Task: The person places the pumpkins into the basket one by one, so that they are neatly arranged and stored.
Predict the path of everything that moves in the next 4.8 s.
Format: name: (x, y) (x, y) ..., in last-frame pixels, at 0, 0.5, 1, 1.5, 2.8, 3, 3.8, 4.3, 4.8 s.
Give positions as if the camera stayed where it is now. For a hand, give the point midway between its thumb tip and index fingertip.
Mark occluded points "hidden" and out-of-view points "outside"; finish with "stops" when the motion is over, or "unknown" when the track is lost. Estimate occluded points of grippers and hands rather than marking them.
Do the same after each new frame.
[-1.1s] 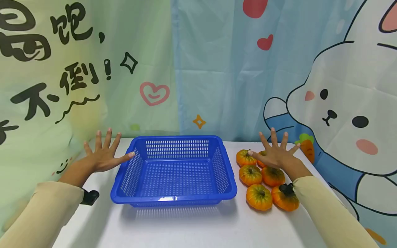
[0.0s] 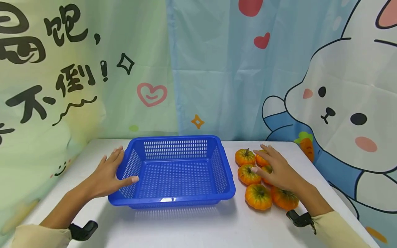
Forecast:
small orange pumpkin: (258, 197) (258, 197) (258, 197) (254, 200) (253, 202) (252, 201) (247, 175) (233, 167) (215, 163)
left hand: (140, 162) (140, 171) (137, 174) (136, 177) (138, 178) stops
right hand: (259, 159) (262, 170) (259, 179) (255, 188) (255, 191) (255, 188) (252, 164) (239, 157) (221, 153)

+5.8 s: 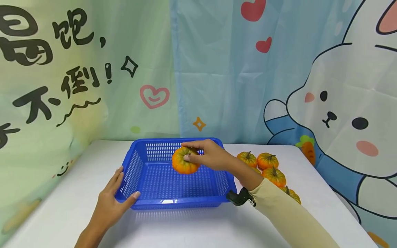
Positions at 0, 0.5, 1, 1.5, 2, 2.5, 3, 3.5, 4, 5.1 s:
small orange pumpkin: (185, 161) (176, 161) (168, 168) (160, 174) (148, 184) (144, 192) stops
right hand: (191, 151) (181, 153) (172, 160) (164, 165) (154, 177) (149, 185) (152, 186) (154, 184) (162, 177) (179, 156)

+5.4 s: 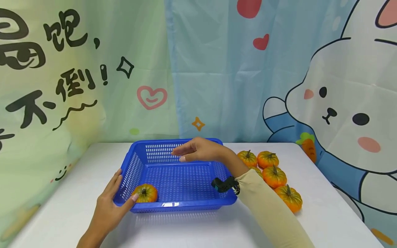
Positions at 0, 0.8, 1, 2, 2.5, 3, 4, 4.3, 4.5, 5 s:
small orange pumpkin: (254, 174) (254, 174) (254, 174) (254, 174) (254, 174) (254, 174) (249, 178) (245, 178) (244, 179) (242, 181)
right hand: (184, 156) (202, 158) (207, 159) (235, 160) (246, 161) (256, 158) (254, 162) (252, 165) (250, 167) (244, 171)

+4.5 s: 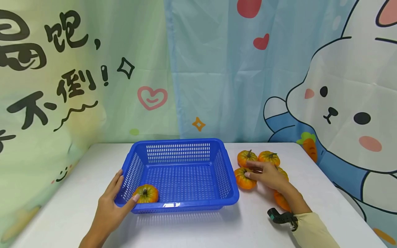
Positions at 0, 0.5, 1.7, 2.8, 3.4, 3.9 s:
small orange pumpkin: (246, 179) (243, 181) (243, 179) (246, 164) (241, 163) (233, 165)
right hand: (251, 167) (246, 172) (248, 168) (255, 155) (249, 154) (242, 156)

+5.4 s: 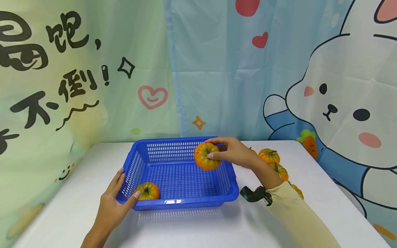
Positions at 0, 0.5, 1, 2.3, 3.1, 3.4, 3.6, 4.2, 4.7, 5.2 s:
small orange pumpkin: (207, 156) (200, 156) (189, 158) (185, 184) (177, 190) (174, 192) stops
right hand: (214, 149) (205, 150) (195, 151) (189, 177) (184, 183) (181, 184) (179, 185) (179, 178) (185, 171) (201, 162)

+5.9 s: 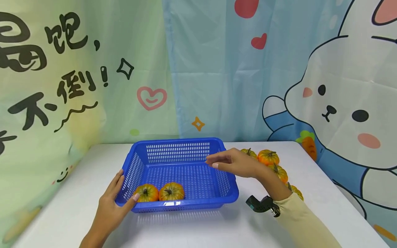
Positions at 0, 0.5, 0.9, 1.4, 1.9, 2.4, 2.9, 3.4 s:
small orange pumpkin: (294, 194) (294, 194) (294, 194) (294, 194) (294, 194) (294, 194) (288, 196) (286, 198)
right hand: (217, 162) (227, 162) (241, 165) (253, 172) (275, 176) (299, 172) (292, 181) (287, 184)

